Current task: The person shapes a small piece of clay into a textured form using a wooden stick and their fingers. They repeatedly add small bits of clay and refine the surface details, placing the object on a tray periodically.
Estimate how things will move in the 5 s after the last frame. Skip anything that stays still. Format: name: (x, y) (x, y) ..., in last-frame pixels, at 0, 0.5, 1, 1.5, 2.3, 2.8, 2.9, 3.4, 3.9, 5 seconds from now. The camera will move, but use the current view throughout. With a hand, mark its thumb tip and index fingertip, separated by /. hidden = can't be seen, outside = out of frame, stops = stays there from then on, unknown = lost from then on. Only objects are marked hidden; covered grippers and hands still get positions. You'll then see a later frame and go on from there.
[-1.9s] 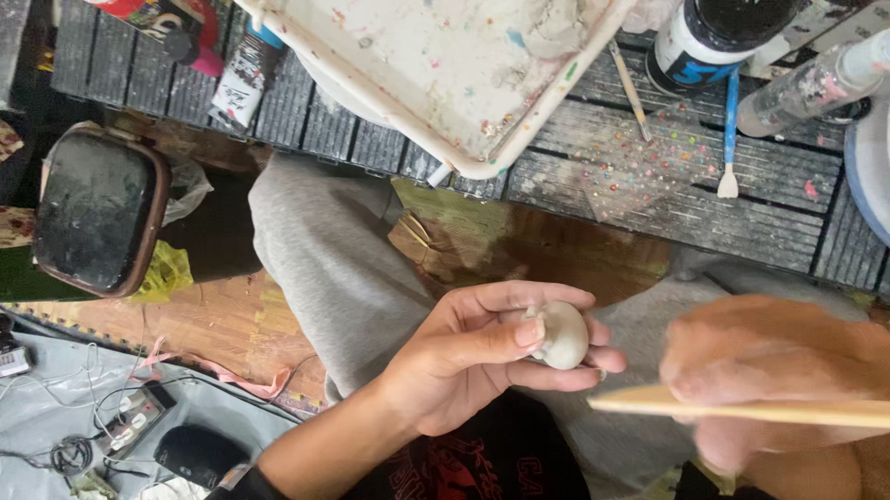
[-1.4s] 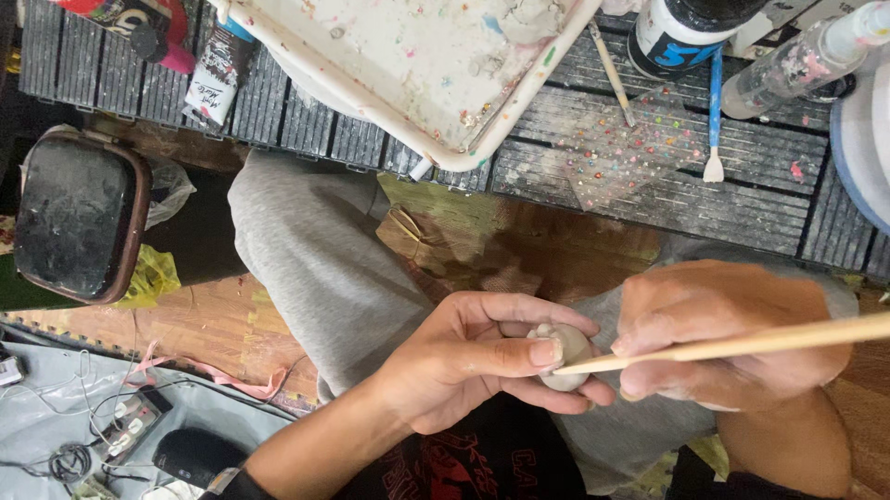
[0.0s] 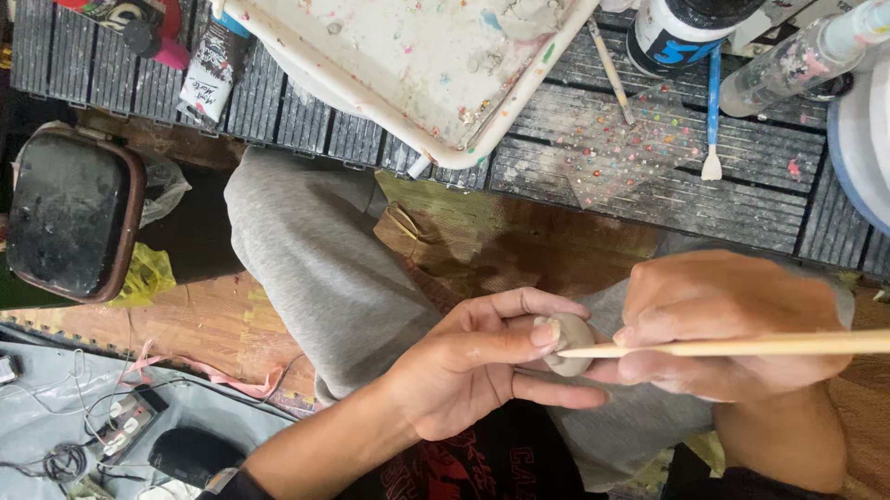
small grey clay figure with bumps: (569, 344) (568, 351) (561, 365) (554, 370) (529, 292) (547, 316) (548, 315) (516, 281) (527, 312) (520, 306)
wooden sculpting knife: (737, 347) (745, 359) (744, 311) (754, 307) (680, 298) (682, 309) (681, 309) (685, 389) (625, 402) (701, 399)
left hand: (547, 325)/(584, 315) (549, 332)/(581, 325) (542, 340)/(582, 336) (539, 347)/(582, 340) (496, 307)/(530, 243) (511, 330)/(536, 254) (512, 324)/(544, 256) (546, 321)/(519, 252) (546, 329)/(523, 266) (543, 362)/(531, 254)
right hand: (633, 357)/(650, 318) (637, 370)/(649, 346) (635, 340)/(653, 318) (674, 327)/(666, 298) (541, 353)/(635, 308) (555, 349)/(627, 337) (562, 355)/(634, 342) (629, 419)/(625, 355) (591, 405)/(615, 400) (618, 401)/(635, 365)

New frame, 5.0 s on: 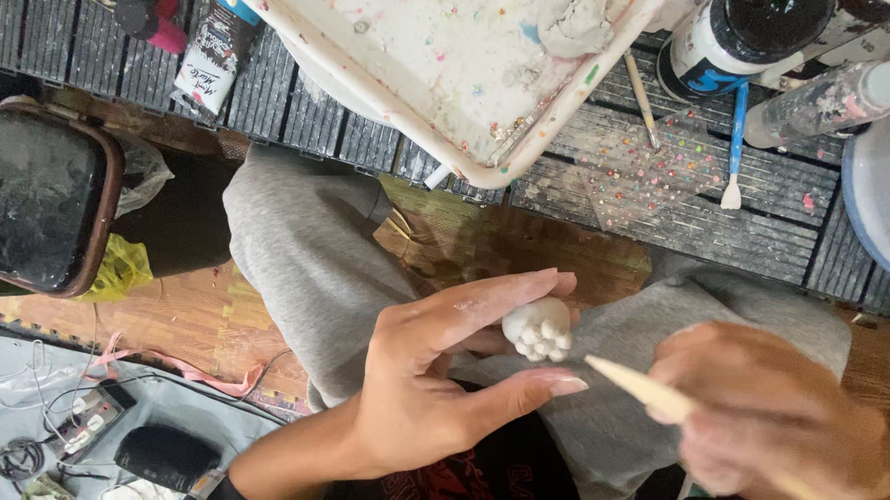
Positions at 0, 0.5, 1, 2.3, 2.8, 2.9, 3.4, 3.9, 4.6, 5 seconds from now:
small grey clay figure with bumps: (537, 328) (539, 329) (537, 328) (548, 370) (544, 365) (544, 363) (541, 344) (508, 344) (544, 328) (528, 273)
wooden sculpting knife: (716, 431) (680, 439) (667, 433) (738, 354) (733, 329) (732, 336) (778, 298) (647, 326) (672, 313) (685, 274)
left hand: (557, 386)/(552, 276) (558, 376)/(547, 283) (559, 373)/(541, 281) (558, 418)/(578, 341) (551, 416)/(571, 336) (562, 409)/(579, 326) (519, 366)/(555, 306) (468, 386)/(568, 236) (500, 334)/(556, 208) (493, 291)/(525, 160)
right hand: (630, 427)/(651, 393) (624, 450)/(670, 396) (600, 438)/(649, 390) (676, 365)/(671, 344) (650, 343)/(653, 317) (645, 355)/(643, 330) (770, 352)/(707, 275) (512, 379)/(613, 346) (539, 344)/(642, 327) (552, 331)/(664, 282)

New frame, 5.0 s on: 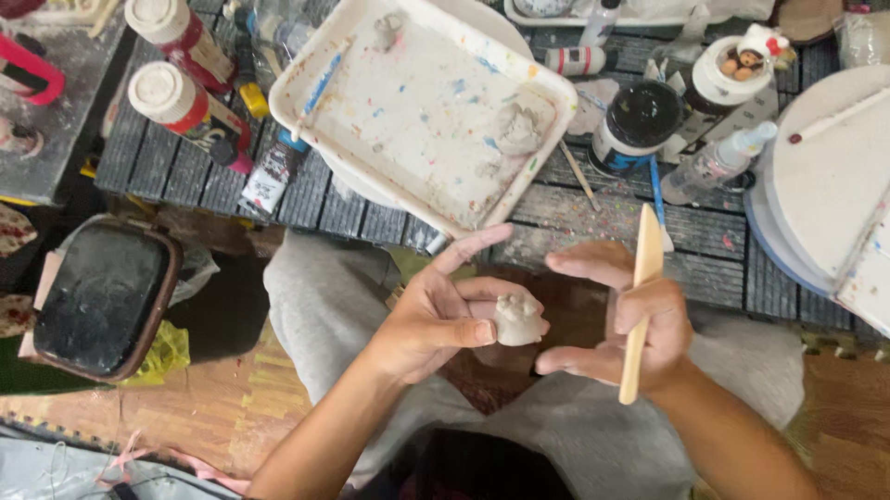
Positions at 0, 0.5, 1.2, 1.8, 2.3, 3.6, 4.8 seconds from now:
small grey clay figure with bumps: (517, 319) (504, 262) (516, 292) (414, 129) (416, 137) (421, 137) (442, 194)
wooden sculpting knife: (641, 304) (610, 235) (622, 285) (601, 250) (614, 254) (595, 231) (538, 197)
left hand: (487, 332)/(506, 231) (477, 281)/(479, 163) (492, 316)/(472, 211) (427, 159)/(374, 87) (435, 160)/(369, 96) (439, 162)/(368, 81) (454, 230)/(371, 118)
right hand: (544, 367)/(627, 312) (509, 305)/(595, 259) (520, 330)/(595, 308) (605, 271)/(576, 225) (606, 263)/(568, 211) (559, 231)/(569, 224) (536, 225)/(533, 197)

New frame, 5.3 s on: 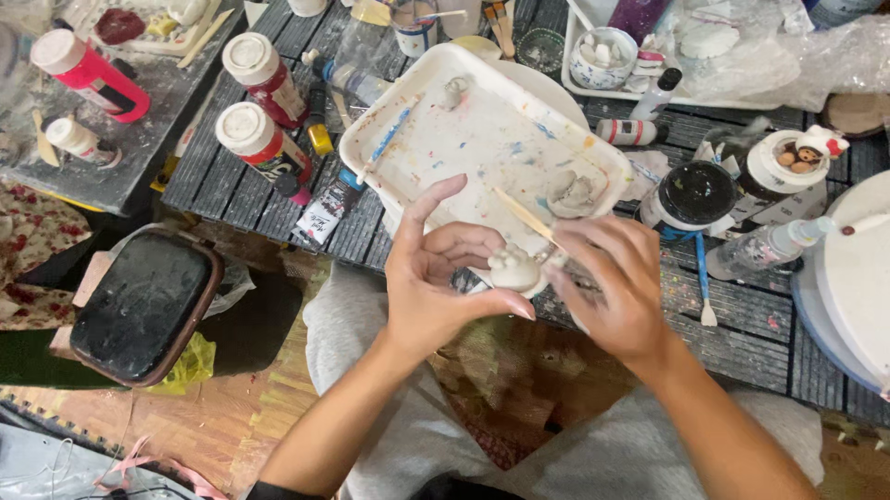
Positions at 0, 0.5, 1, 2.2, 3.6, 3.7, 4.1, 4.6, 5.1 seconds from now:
small grey clay figure with bumps: (513, 269) (559, 328) (547, 337) (562, 358) (574, 408) (572, 406) (557, 406) (525, 375) (545, 351)
left hand: (519, 309)/(455, 186) (544, 380)/(490, 232) (523, 347)/(529, 263) (541, 400)/(543, 329) (566, 443)/(565, 376) (564, 441)/(564, 374) (558, 445)/(561, 370) (528, 413)/(531, 342) (544, 375)/(550, 315)
right hand: (545, 274)/(560, 239) (558, 338)/(594, 326) (546, 349)/(580, 333) (558, 367)/(598, 347) (562, 408)/(608, 393) (560, 408)/(607, 389) (552, 410)/(591, 388) (541, 387)/(566, 330) (561, 381)/(563, 291)

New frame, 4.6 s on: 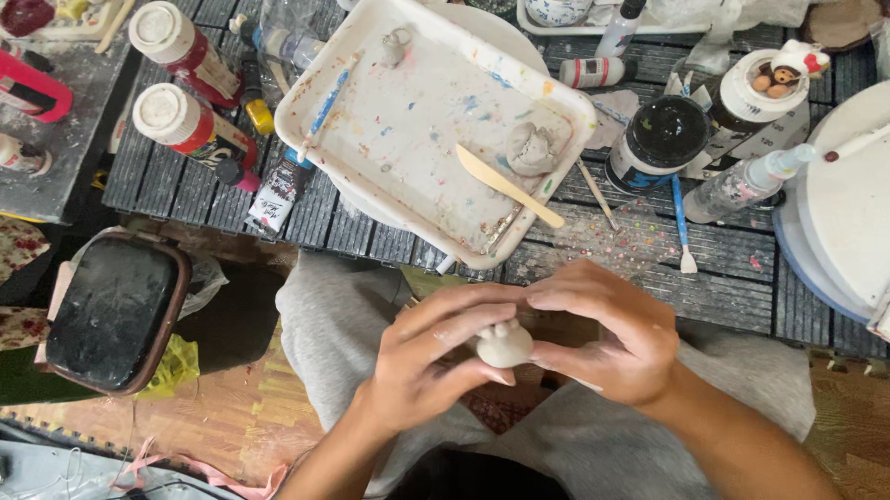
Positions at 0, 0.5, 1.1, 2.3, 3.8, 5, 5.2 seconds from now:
small grey clay figure with bumps: (503, 343) (525, 316) (536, 293) (490, 278) (508, 322) (518, 332) (516, 334)
left hand: (510, 381)/(507, 309) (526, 340)/(524, 279) (523, 298)/(530, 264) (500, 288)/(489, 243) (519, 331)/(513, 286) (467, 336)/(501, 278) (468, 344)/(502, 280)
right hand: (523, 352)/(542, 293) (545, 343)/(541, 251) (552, 323)/(561, 230) (520, 333)/(517, 263) (522, 358)/(500, 306) (521, 364)/(509, 297) (519, 366)/(510, 301)

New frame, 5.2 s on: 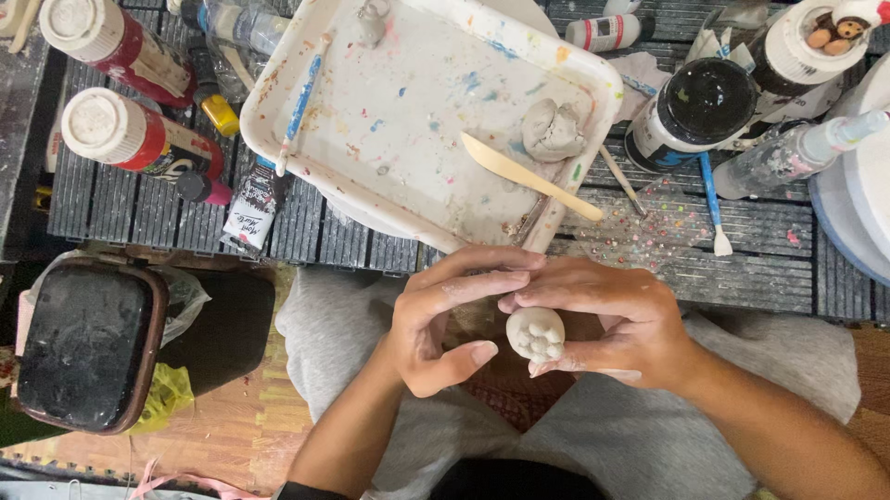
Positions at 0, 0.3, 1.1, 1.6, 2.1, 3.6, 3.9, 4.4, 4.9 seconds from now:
small grey clay figure with bumps: (535, 333) (536, 331) (453, 231) (445, 203) (448, 207) (398, 141) stops
left hand: (487, 351)/(519, 281) (516, 372)/(528, 289) (484, 251)/(433, 192) (481, 231)/(419, 145) (485, 235)/(426, 156) (418, 173)/(403, 116) (393, 197)/(371, 169) (503, 245)/(496, 196) (534, 277)/(540, 253)
right hand: (541, 366)/(526, 298) (552, 375)/(527, 294) (598, 256)/(583, 238) (537, 214)/(527, 188) (536, 204)/(544, 185) (602, 155)/(600, 131) (603, 176)/(597, 162) (575, 220)/(573, 200) (580, 259)/(580, 187)

